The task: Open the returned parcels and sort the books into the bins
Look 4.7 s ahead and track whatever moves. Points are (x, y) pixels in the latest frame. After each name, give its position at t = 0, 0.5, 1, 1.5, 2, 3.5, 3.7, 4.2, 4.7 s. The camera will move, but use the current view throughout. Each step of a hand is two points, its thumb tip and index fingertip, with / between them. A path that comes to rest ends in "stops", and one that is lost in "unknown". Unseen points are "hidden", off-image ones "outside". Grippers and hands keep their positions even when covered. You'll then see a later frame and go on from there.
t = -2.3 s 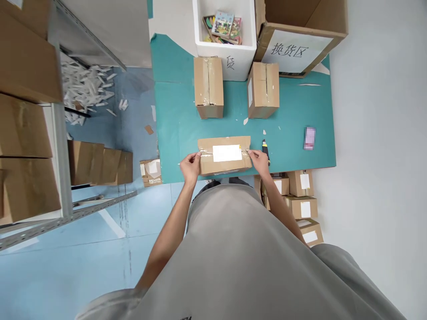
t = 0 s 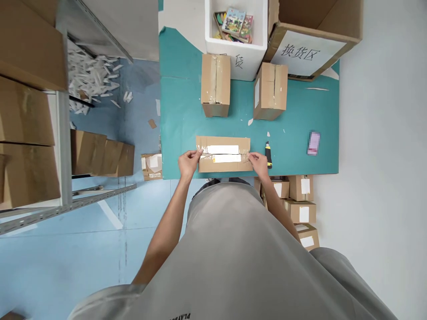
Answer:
cardboard parcel with white label across its seam: (224, 154) (224, 154) (227, 149) (231, 144) (245, 143) (188, 140) (199, 141) (227, 145) (228, 145)
left hand: (202, 149)/(199, 154) (205, 171)/(205, 165) (203, 150)/(204, 154) (213, 149)/(214, 150) (253, 166)/(253, 156) (175, 149)/(174, 149) (178, 153)/(176, 148) (211, 144)/(209, 136) (198, 137)/(198, 137)
right hand: (247, 153)/(246, 156) (244, 167)/(244, 164) unknown

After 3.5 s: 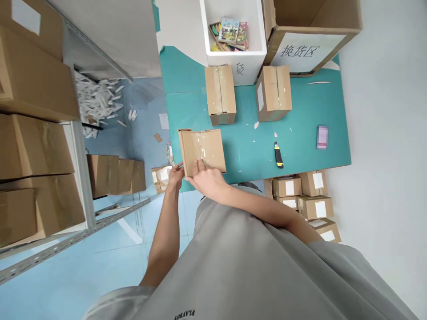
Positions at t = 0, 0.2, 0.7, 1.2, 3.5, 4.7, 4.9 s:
cardboard parcel with white label across its seam: (202, 151) (213, 151) (238, 151) (241, 152) (226, 160) (234, 156) (234, 156)
taped cardboard parcel: (221, 93) (221, 93) (221, 93) (221, 93) (221, 93) (259, 91) (261, 89)
taped cardboard parcel: (274, 92) (274, 92) (274, 92) (274, 92) (274, 92) (287, 82) (289, 81)
left hand: (190, 162)/(188, 161) (193, 165)/(190, 160) (224, 152)/(220, 144) (212, 148)/(210, 147) (205, 163)/(198, 160) (256, 108)/(251, 104) (238, 122)/(222, 116)
right hand: (187, 176)/(193, 162) (207, 171)/(216, 156) unknown

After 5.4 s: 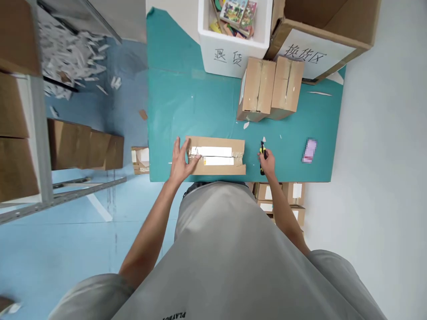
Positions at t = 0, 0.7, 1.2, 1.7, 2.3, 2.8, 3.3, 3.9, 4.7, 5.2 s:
cardboard parcel with white label across its seam: (216, 156) (217, 155) (218, 156) (218, 156) (200, 159) (230, 157) (235, 160) stops
black and yellow utility knife: (263, 156) (205, 159) (203, 155) (261, 158) (245, 164) (263, 160) (245, 167) (221, 176) (219, 185) (218, 178)
left hand: (201, 156)/(189, 140) (198, 163)/(200, 143) (201, 162)/(200, 143) (200, 160)/(198, 142) (174, 158)/(167, 147) unknown
right hand: (261, 150)/(260, 149) (202, 160)/(204, 154) (204, 156)/(205, 155) (255, 159)/(250, 159) (234, 157)/(238, 162) (250, 157)/(255, 161) unknown

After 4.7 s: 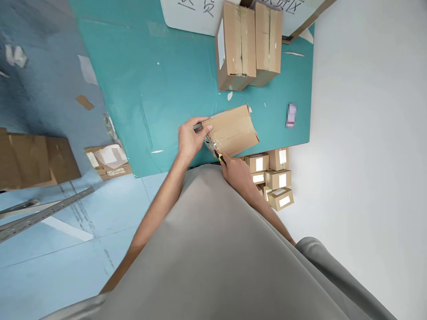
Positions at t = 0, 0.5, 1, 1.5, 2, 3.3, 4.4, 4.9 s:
black and yellow utility knife: (222, 159) (220, 152) (218, 150) (222, 160) (263, 140) (257, 138) (257, 154) (248, 135)
left hand: (213, 125)/(210, 120) (212, 127)/(210, 121) (214, 127)/(211, 122) (214, 126)/(210, 122) (227, 124)/(223, 113) (251, 134)/(250, 120) (248, 133)/(246, 117) (232, 140)/(229, 122)
right hand: (224, 163)/(222, 155) (222, 153)/(220, 149) (224, 155)/(220, 156) (222, 162)/(217, 161) (264, 140)/(258, 132) (260, 141)/(257, 133) (261, 157)/(257, 156) (246, 130)/(241, 132)

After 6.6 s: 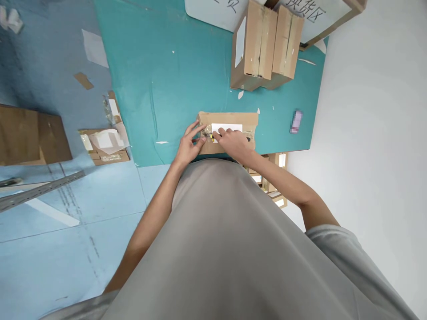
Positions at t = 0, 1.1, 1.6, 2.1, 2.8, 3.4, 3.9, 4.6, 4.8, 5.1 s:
cardboard parcel with white label across its seam: (228, 133) (220, 134) (213, 130) (232, 128) (235, 128) stops
black and yellow utility knife: (216, 136) (273, 130) (252, 138) (261, 126) (224, 140) (221, 151) (260, 145) (260, 135) (259, 131) (261, 144)
left hand: (208, 138)/(207, 125) (200, 135)/(190, 130) (185, 132)/(171, 126) (206, 122)/(198, 113) (215, 121)/(211, 107) (214, 122)/(211, 107) (219, 134)/(208, 106) (259, 138)/(258, 116) (256, 137)/(256, 114) (255, 136)/(256, 112)
right hand: (224, 138)/(216, 135) (268, 130)/(264, 134) (245, 132)/(244, 133) (254, 128)/(255, 130) (224, 143)/(222, 134) (219, 156)/(221, 148) (257, 147)/(256, 137) (261, 135)/(258, 126) (260, 136)/(259, 126) (263, 148)/(262, 142)

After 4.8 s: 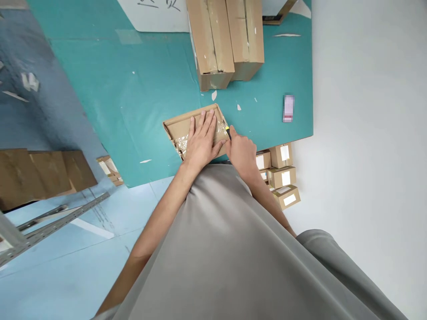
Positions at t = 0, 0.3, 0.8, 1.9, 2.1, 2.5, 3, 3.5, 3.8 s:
black and yellow utility knife: (229, 133) (235, 147) (228, 137) (235, 145) (230, 141) (241, 157) (233, 141) (235, 140) (253, 131)
left hand: (226, 141)/(220, 115) (225, 141)/(219, 113) (222, 141)/(218, 113) (222, 139)/(215, 112) (222, 138)/(213, 112) (222, 138)/(212, 113) (223, 138)/(213, 114) (222, 135)/(210, 111) (193, 136)/(171, 117)
right hand: (230, 140)/(230, 127) (235, 151)/(237, 144) (225, 143)/(232, 131) (235, 149)/(236, 139) (232, 145)/(232, 140) (240, 147)/(234, 149) (236, 147)/(232, 139) (234, 138)/(230, 139) (252, 133)/(250, 131)

